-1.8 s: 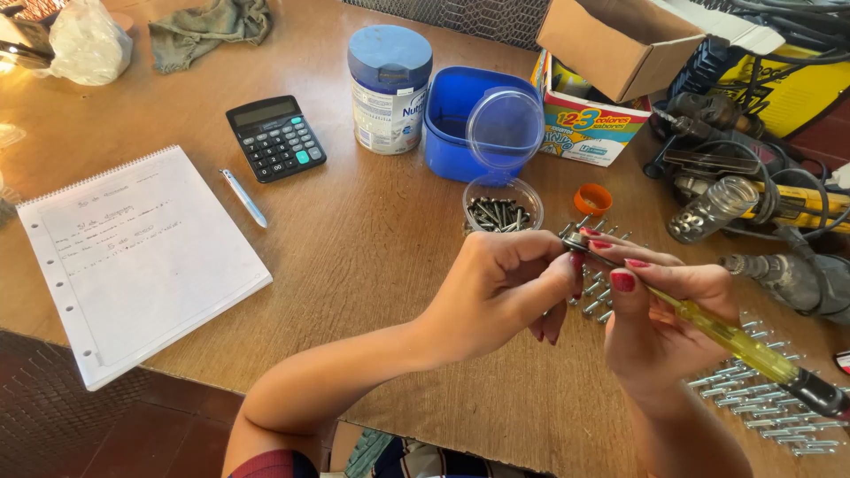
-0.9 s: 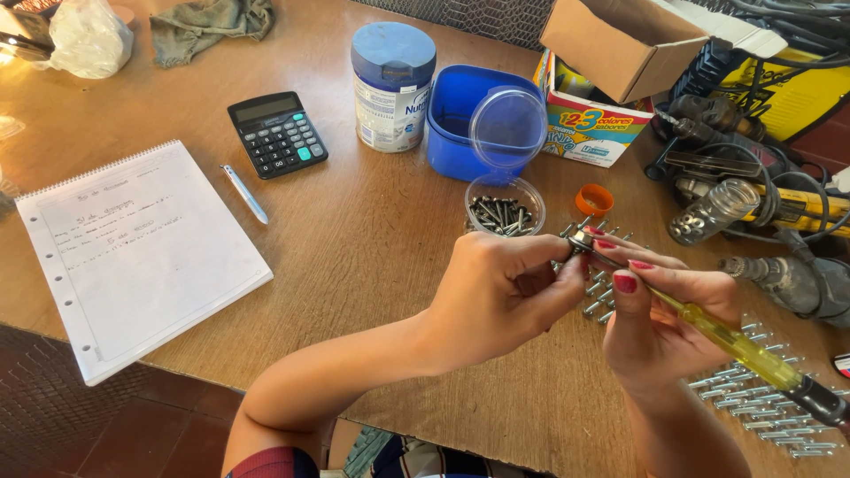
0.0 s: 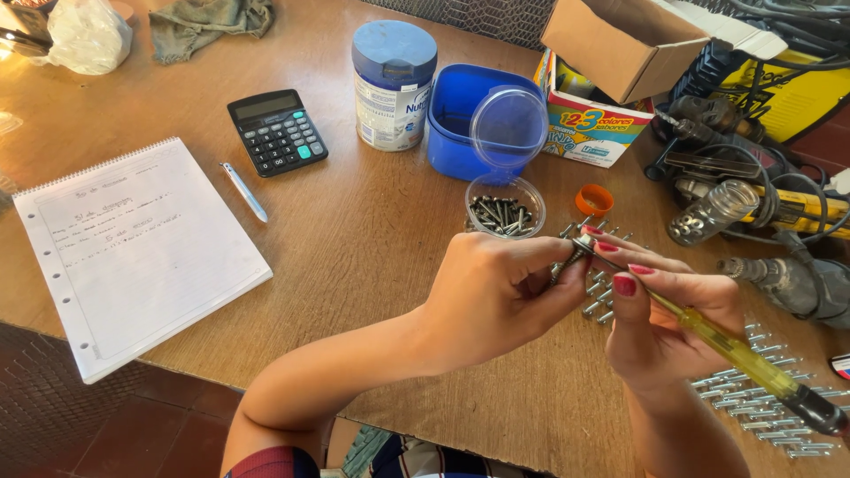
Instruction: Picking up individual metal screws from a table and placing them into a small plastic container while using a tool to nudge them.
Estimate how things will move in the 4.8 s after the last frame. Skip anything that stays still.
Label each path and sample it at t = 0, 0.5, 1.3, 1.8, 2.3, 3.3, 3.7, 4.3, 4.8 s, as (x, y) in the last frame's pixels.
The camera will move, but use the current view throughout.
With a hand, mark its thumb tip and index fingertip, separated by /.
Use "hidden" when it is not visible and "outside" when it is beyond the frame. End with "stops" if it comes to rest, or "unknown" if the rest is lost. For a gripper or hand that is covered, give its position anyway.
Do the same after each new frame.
yellow-handled screwdriver: (722, 341) (720, 344) (723, 317) (720, 314) (708, 298) (403, 267) (353, 264) (397, 246) (497, 249)
metal screw with washer: (575, 252) (571, 259) (585, 238) (586, 241) (583, 232) (286, 297) (230, 317) (281, 299) (396, 275)
left hand: (580, 267)/(538, 299) (575, 269)/(547, 288) (583, 267)/(561, 289) (582, 265)/(582, 281) (576, 249)/(596, 272) (282, 315)/(327, 309) (227, 332)/(278, 325) (276, 313)/(320, 315) (388, 275)/(426, 286)
right hand: (624, 277)/(644, 279) (620, 278)/(640, 280) (640, 271)/(656, 271) (641, 266)/(657, 269) (627, 249)/(648, 252) (332, 281)/(339, 276) (292, 287)/(300, 280) (345, 264)/(348, 261) (439, 253)/(441, 254)

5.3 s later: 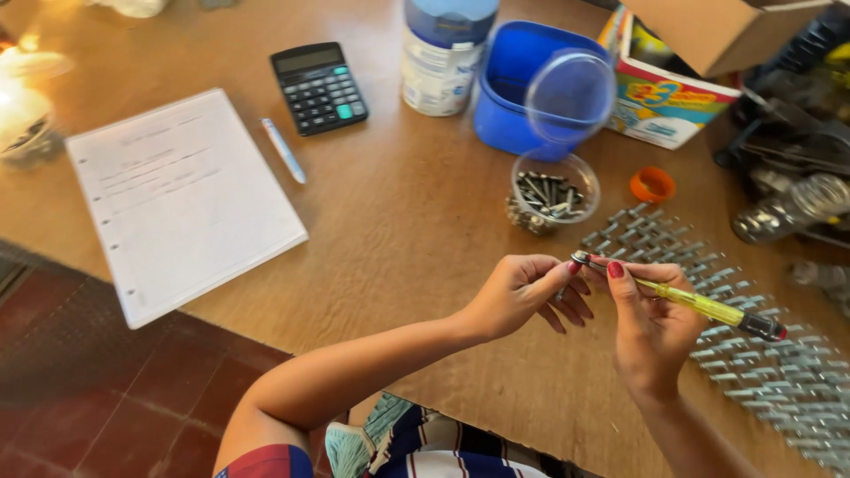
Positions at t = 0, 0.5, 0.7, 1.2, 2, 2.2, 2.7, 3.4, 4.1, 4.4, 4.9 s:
yellow-handled screwdriver: (685, 299) (652, 302) (657, 309) (656, 306) (661, 310) (656, 316) (652, 313) (654, 310) (660, 317) stops
metal screw with washer: (579, 260) (557, 276) (562, 281) (562, 284) (566, 287) (561, 289) (558, 290) (563, 290) (566, 293) stops
left hand: (574, 263)/(583, 298) (563, 276)/(569, 296) (565, 279)/(575, 302) (567, 279)/(580, 301) (570, 283)/(577, 292) (571, 290)/(567, 285) (571, 290)/(563, 290) (572, 288)/(574, 286) (570, 289)/(579, 283) stops
right hand: (615, 268)/(620, 272) (582, 273)/(589, 275) (587, 277)/(593, 278) (589, 278)/(593, 277) (600, 280)/(601, 283) (588, 285)/(592, 285) (589, 288)/(593, 287) (593, 284)/(596, 283) stops

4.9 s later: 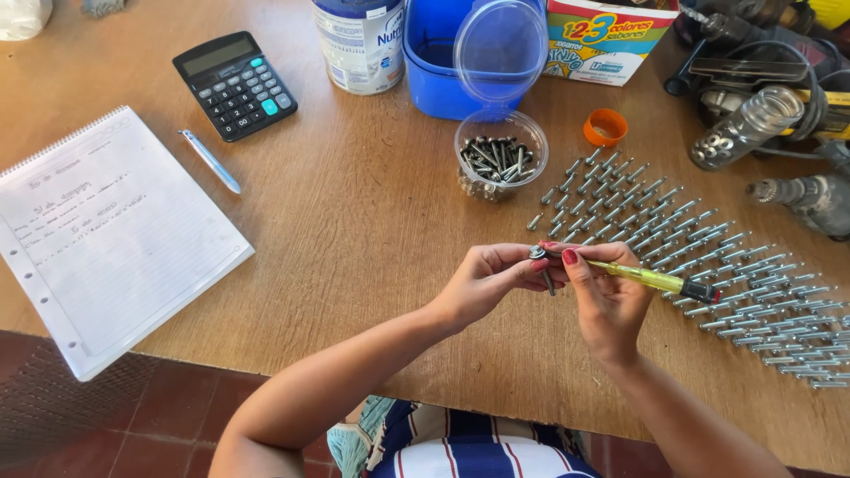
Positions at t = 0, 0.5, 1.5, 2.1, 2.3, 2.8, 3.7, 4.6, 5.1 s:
yellow-handled screwdriver: (635, 274) (634, 283) (404, 270) (318, 244) (316, 242) (324, 238) (349, 235) (592, 222) (686, 258)
metal screw with washer: (543, 267) (542, 266) (299, 324) (225, 320) (224, 320) (233, 314) (260, 312) (481, 245) (594, 260)
left hand: (545, 261)/(558, 254) (544, 260)/(561, 254) (293, 330)/(321, 308) (215, 323)/(241, 296) (214, 324)/(246, 302) (222, 318)/(251, 289) (244, 317)/(281, 284) (474, 248)/(500, 223) (591, 252)/(613, 262)
right hand: (570, 252)/(573, 253) (567, 259)/(572, 259) (333, 294)/(339, 284) (255, 279)/(260, 268) (259, 275)/(260, 268) (264, 273)/(265, 266) (292, 265)/(292, 263) (518, 213)/(527, 214) (631, 238)/(643, 240)

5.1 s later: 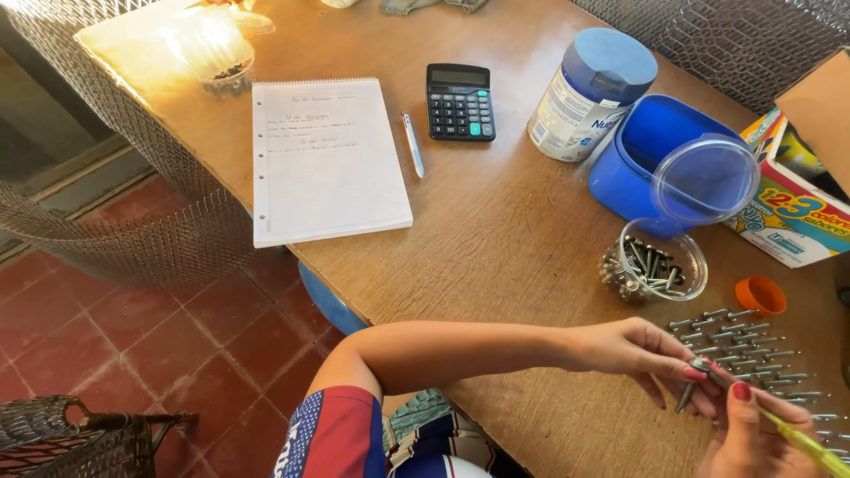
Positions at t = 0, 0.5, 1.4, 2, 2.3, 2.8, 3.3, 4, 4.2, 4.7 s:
yellow-handled screwdriver: (792, 434) (766, 455) (754, 449) (740, 446) (748, 452) (747, 448) (748, 451) (755, 450) stops
metal screw with washer: (692, 382) (666, 383) (654, 383) stops
left hand: (694, 373)/(709, 395) (674, 378)/(671, 390) (662, 378)/(674, 387) (661, 391)/(670, 393) (668, 390)/(684, 392) (656, 384)/(675, 393) (656, 388)/(665, 387) (654, 392)/(654, 382) (657, 390)/(660, 383) (659, 386)/(670, 393)
right hand: (739, 384)/(748, 394) (702, 397)/(710, 401) (691, 390)/(692, 392) (679, 392)/(682, 392) (688, 395)/(688, 395) (686, 394)/(685, 393) (683, 392)/(682, 392) (687, 396)/(687, 393) (693, 397)/(694, 397) (690, 394)/(693, 392)

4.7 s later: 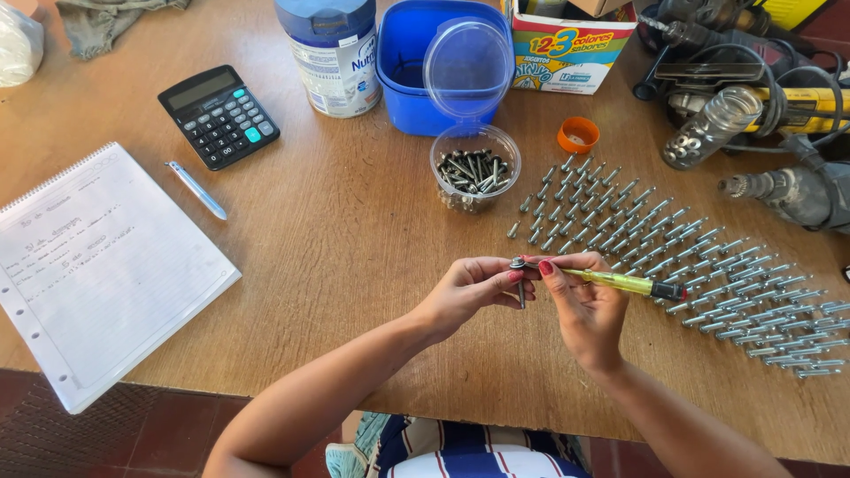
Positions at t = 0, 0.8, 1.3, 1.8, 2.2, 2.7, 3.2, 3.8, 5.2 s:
left hand: (521, 274)/(535, 271) (516, 275)/(531, 276) (517, 268)/(524, 269) (522, 276)/(525, 268) (520, 274)/(533, 267) (522, 279)/(530, 270) (525, 280)/(531, 271) (523, 277)/(528, 270) (531, 293)/(532, 275)

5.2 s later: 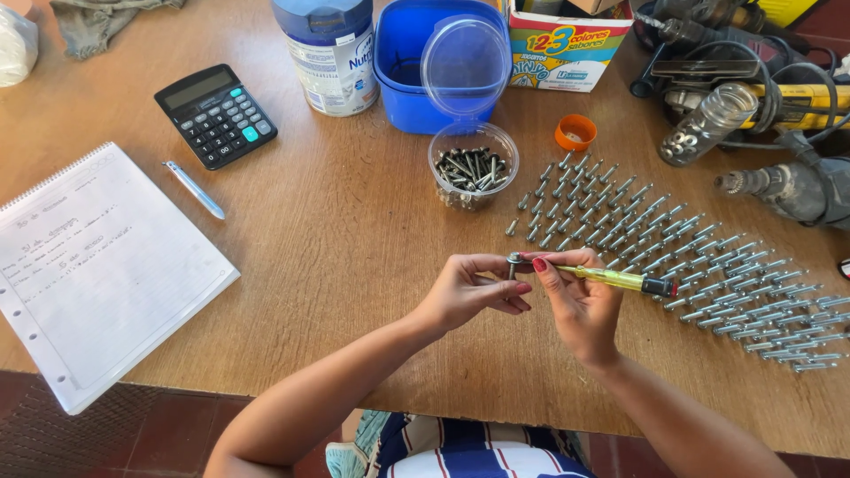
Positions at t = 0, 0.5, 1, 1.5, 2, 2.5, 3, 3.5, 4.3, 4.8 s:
yellow-handled screwdriver: (600, 275) (605, 272) (602, 273) (601, 273) (602, 269) (606, 278) (611, 288) (607, 293) (580, 287) (580, 293)
metal screw with washer: (513, 270) (516, 267) (516, 269) (513, 271) (520, 274) (444, 141) hidden hidden hidden hidden
blue plastic tub: (436, 68) (436, 68) (436, 68) (436, 68) (436, 68) (436, 68) (436, 68) (436, 68) (442, 69) (455, 71)
left hand: (527, 289)/(529, 271) (523, 276)/(530, 268) (524, 278)/(535, 270) (522, 278)/(537, 274) (523, 283)/(541, 279) (454, 154)/(456, 148) (490, 155)/(485, 150) (463, 115)/(458, 118) (423, 111)/(404, 102) (432, 83)/(424, 71)
right hand: (538, 264)/(542, 261) (540, 261)/(544, 259) (538, 262)/(544, 260) (536, 264)/(540, 261) (539, 262)/(543, 258) (540, 267)/(544, 262) (546, 277)/(547, 276) (540, 287)/(542, 278) (524, 285)/(525, 275) (517, 296)/(515, 282)

